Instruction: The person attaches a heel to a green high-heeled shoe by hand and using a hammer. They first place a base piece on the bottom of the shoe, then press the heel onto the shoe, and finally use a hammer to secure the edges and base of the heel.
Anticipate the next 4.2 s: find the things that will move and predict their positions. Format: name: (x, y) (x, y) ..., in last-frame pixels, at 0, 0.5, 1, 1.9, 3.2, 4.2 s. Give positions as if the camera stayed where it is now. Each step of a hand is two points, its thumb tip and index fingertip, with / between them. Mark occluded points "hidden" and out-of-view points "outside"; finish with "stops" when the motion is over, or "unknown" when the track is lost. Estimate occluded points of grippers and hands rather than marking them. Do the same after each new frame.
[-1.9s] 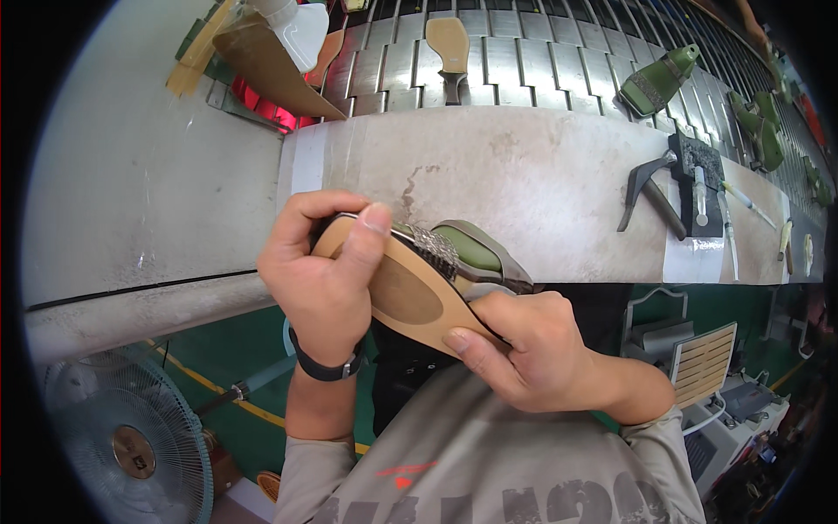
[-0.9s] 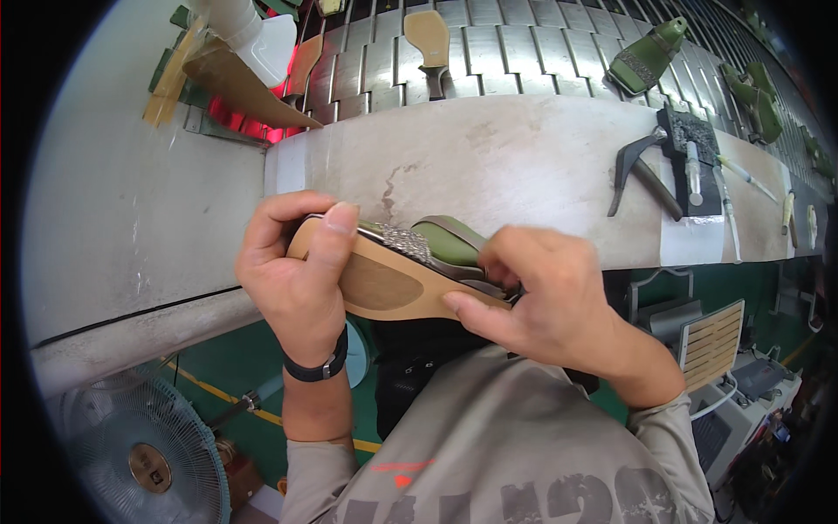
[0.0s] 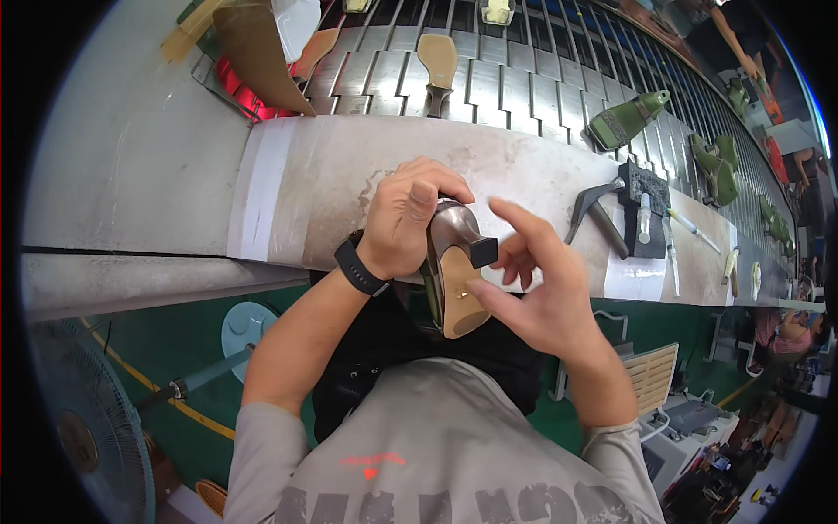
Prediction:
green high-heeled shoe with tan sole: (456, 266) (428, 258) (422, 258) (458, 224) stops
left hand: (418, 181)/(458, 194) (364, 169)/(445, 192) (362, 169)/(440, 191) (477, 121)/(490, 137) (475, 111)/(483, 140) (472, 142)/(468, 120)
right hand: (484, 272)/(490, 228) (447, 257)/(438, 227) (439, 248)/(430, 218) (470, 185)/(480, 201) (457, 194)/(482, 201) (450, 175)/(479, 189)

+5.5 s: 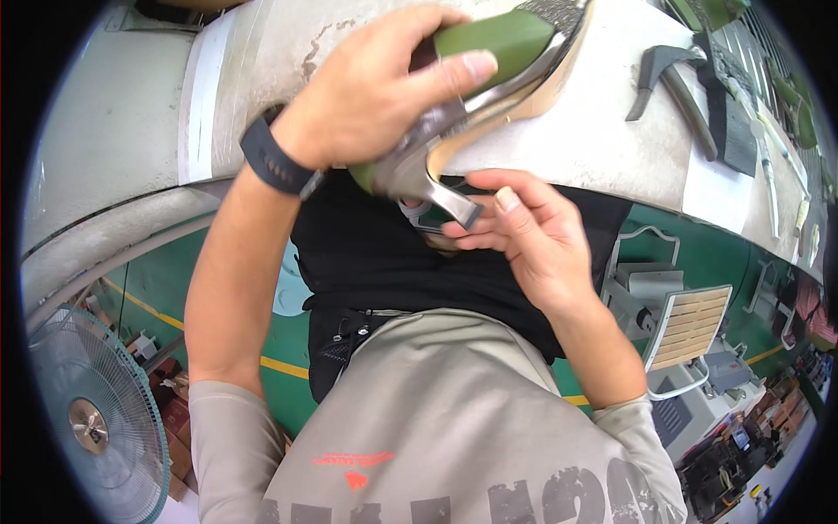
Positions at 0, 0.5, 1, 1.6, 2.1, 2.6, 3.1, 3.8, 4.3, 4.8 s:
green high-heeled shoe with tan sole: (471, 92) (490, 251) (498, 244) (499, 243) (499, 240) (491, 198) (449, 73) (478, 66) (501, 73) (495, 64)
cobbler's hammer: (672, 85) (672, 85) (672, 85) (672, 85) (672, 85) (672, 85) (672, 85) (668, 78) (677, 148) (659, 105)
left hand: (476, 60)/(473, 35) (462, 265)/(466, 202) (497, 284)/(464, 193) (497, 267)/(468, 199) (493, 246)/(481, 199) (498, 182)/(477, 138) (453, 116)/outside (471, 105)/(470, 22) (502, 120)/outside (500, 122)/outside
right hand: (500, 186)/(470, 176) (468, 334)/(454, 319) (462, 331)/(457, 314) (460, 323)/(458, 293) (501, 316)/(467, 290) (479, 259)/(448, 239) (513, 86)/outside (663, 100)/(672, 52) (624, 109)/(638, 60) (583, 85)/(593, 35)

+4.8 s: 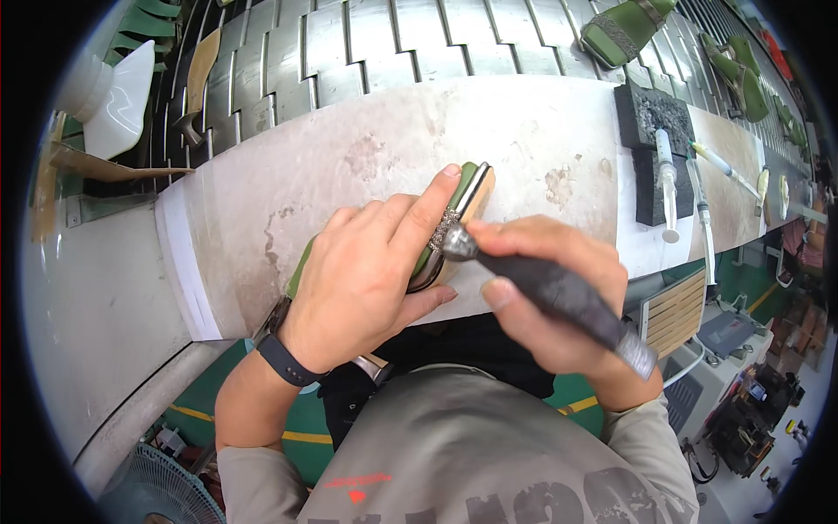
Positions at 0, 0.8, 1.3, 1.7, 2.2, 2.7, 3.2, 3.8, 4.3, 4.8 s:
green high-heeled shoe with tan sole: (419, 249) (423, 252) (428, 252) (393, 265) (387, 263) (402, 227) (411, 210) (408, 219) (378, 204) (319, 362)
cobbler's hammer: (550, 288) (570, 262) (433, 385) (439, 387) (411, 387) (560, 300) (489, 312) (504, 306) (536, 139) outside
left hand: (436, 283)/(455, 164) (434, 289)/(452, 160) (426, 281)/(449, 157) (392, 262)/(395, 208) (389, 262)/(388, 209) (433, 246)/(385, 141) (433, 236)/(389, 134) (432, 244)/(391, 152) (414, 225)/(341, 115) (389, 347)/(242, 242)
right hand: (487, 278)/(491, 233) (507, 251)/(504, 211) (417, 332)/(412, 310) (420, 335)/(413, 315) (393, 351)/(372, 333) (506, 262)/(523, 216) (445, 271)/(446, 240) (446, 272)/(454, 230) (486, 104)/(481, 99) outside

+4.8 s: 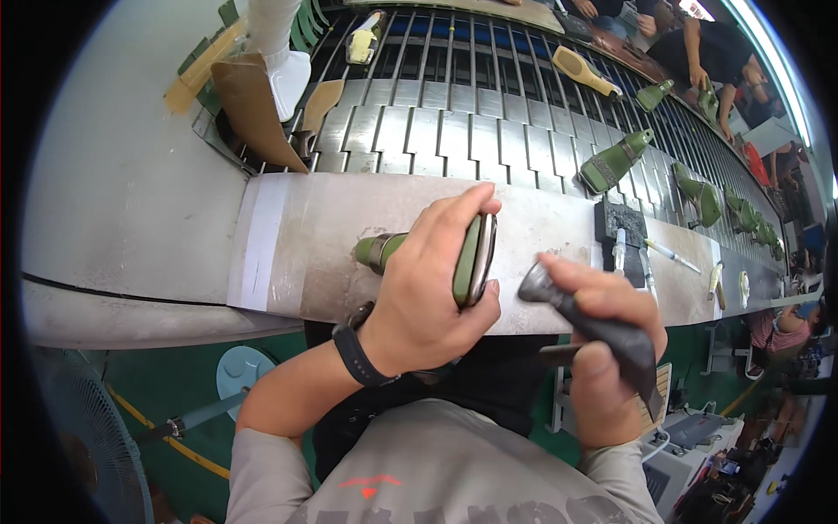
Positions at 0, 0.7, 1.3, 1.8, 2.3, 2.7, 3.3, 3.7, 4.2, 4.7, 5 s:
green high-heeled shoe with tan sole: (458, 262) (409, 297) (389, 265) (389, 265) (387, 266) (391, 265) (387, 264) (404, 279) (404, 275) stops
cobbler's hammer: (600, 334) (561, 350) (503, 313) (494, 282) (502, 282) (495, 324) (496, 366) (551, 309) (536, 280) (480, 302) (468, 242)
left hand: (483, 274)/(490, 184) (467, 360)/(457, 315) (443, 334)/(407, 286) (437, 345)/(414, 288) (436, 351)/(421, 290) (423, 338)/(427, 291) (434, 337)/(424, 284) (402, 236)/(402, 207) (387, 237)/(401, 209) stops
right hand: (585, 341)/(578, 289) (517, 369)/(503, 328) (479, 308)/(470, 290) (481, 282)/(463, 270) (466, 295)/(456, 276) (459, 331)/(454, 307) (464, 365)/(460, 345) (609, 314)/(568, 275) (572, 286)/(552, 257) (459, 307)/(462, 291) (447, 253)/(445, 247)

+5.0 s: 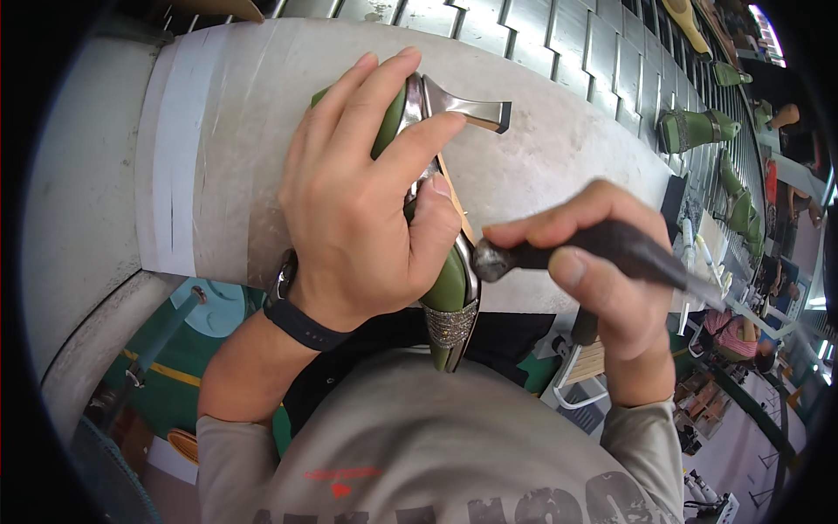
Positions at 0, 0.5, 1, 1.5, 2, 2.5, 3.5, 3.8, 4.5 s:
green high-heeled shoe with tan sole: (439, 236) (417, 210) (425, 219) (422, 228) (409, 214) (422, 214) (402, 180) (426, 206) (466, 315)
cobbler's hammer: (602, 255) (624, 212) (564, 146) (579, 164) (686, 198) (647, 178) (600, 188) (566, 189) (568, 200)
left hand: (416, 175)/(444, 113) (402, 105)/(413, 61) (401, 118)/(416, 68) (394, 116)/(417, 72) (393, 108)/(415, 71) (411, 106)/(429, 73) (383, 87)/(381, 39) (455, 296)/(402, 226) (268, 332)/(274, 246)
right hand: (557, 260)/(546, 234) (666, 154)/(637, 142) (607, 94)/(569, 100) (583, 85)/(565, 113) (707, 146)/(670, 136) (651, 116)/(598, 103) (594, 197)/(611, 173) (576, 205)/(593, 186) (567, 259)/(478, 261)

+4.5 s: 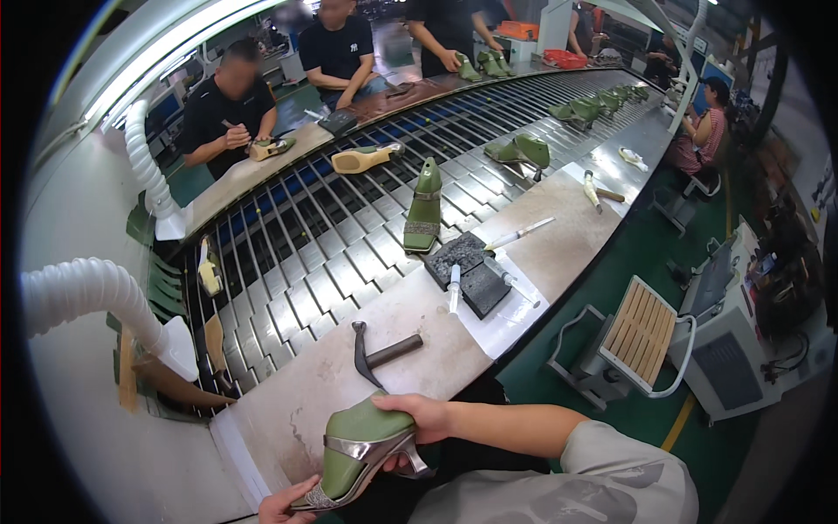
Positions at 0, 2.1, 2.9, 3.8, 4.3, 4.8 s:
green high-heeled shoe with tan sole: (360, 448) (338, 257) stops
tan sole with heel: (215, 347) (215, 347) (221, 339) (298, 304) (295, 313) (339, 356)
green shoe upper on last: (208, 269) (208, 269) (208, 269) (209, 269) (198, 287) (284, 417)
left hand: (308, 505)/(294, 473) (333, 423)/(319, 413) (246, 344)/(242, 341) (228, 281)/(199, 291) (209, 302)/(180, 299) (287, 454)/(249, 440)
right hand: (373, 392)/(354, 426) (413, 348)/(412, 331) (305, 334)/(306, 334) (301, 357)/(305, 345) (288, 362)/(296, 346) (346, 406)/(347, 381)

